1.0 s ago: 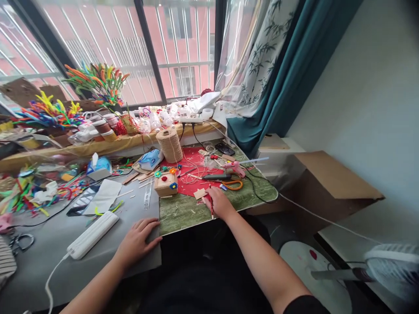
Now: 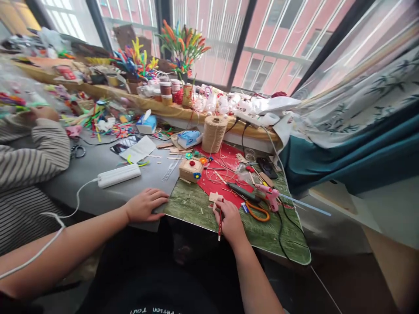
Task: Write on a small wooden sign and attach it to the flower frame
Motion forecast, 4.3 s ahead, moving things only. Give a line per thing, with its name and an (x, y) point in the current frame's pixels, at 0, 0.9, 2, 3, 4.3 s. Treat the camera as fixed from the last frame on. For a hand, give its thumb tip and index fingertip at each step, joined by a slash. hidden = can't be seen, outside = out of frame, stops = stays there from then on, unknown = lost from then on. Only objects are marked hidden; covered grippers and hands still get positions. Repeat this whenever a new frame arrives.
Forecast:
red pencil: (220, 223) (228, 216) (221, 204) (228, 205) (229, 192)
left hand: (163, 213)/(170, 202) (210, 215)/(213, 222) (206, 214)/(202, 215) (206, 214)/(203, 214) (201, 210)/(211, 201)
right hand: (216, 210)/(214, 204) (222, 214)/(222, 205) (220, 197)/(219, 191) (224, 193)/(221, 187) (217, 183)/(214, 188)

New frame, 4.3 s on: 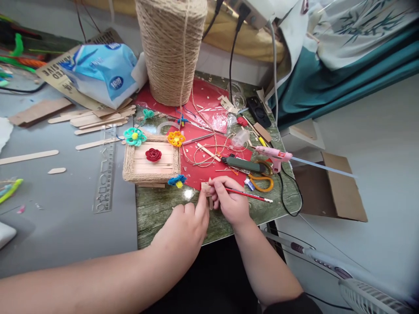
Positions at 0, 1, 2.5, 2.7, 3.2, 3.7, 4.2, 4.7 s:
red pencil: (242, 193) (245, 199) (244, 200) (237, 197) (239, 204) (241, 204) (237, 199) (236, 200)
left hand: (201, 228)/(208, 203) (195, 230)/(208, 207) (192, 234)/(208, 210) (189, 232)/(207, 208) (197, 231)/(209, 209) (196, 233)/(210, 210) (190, 231)/(208, 208) (190, 230)/(207, 207)
right hand: (216, 181)/(210, 185) (215, 188)/(219, 190) (210, 190)/(213, 189) (208, 189)/(212, 191) (204, 191)/(210, 192) (206, 189)/(208, 189) (211, 188)/(211, 193) (211, 187)/(210, 193)

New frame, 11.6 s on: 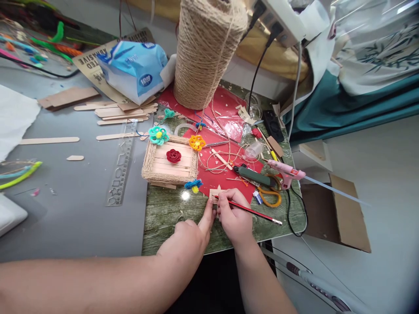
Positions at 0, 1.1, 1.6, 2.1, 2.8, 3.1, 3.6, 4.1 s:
red pencil: (249, 210) (249, 211) (255, 212) (265, 220) (256, 210) stops
right hand: (221, 195)/(219, 202) (220, 195)/(219, 202) (226, 196)/(225, 205) (234, 195)/(230, 198) (221, 194)/(219, 199) stops

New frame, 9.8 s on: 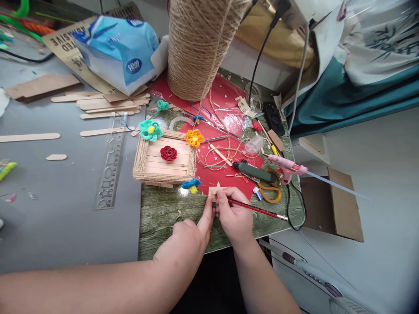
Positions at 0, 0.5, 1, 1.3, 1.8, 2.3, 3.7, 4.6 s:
right hand: (219, 193)/(216, 197) (220, 192)/(217, 198) (221, 192)/(219, 198) (222, 191)/(219, 199) (230, 190)/(227, 197) (223, 192)/(220, 196) stops

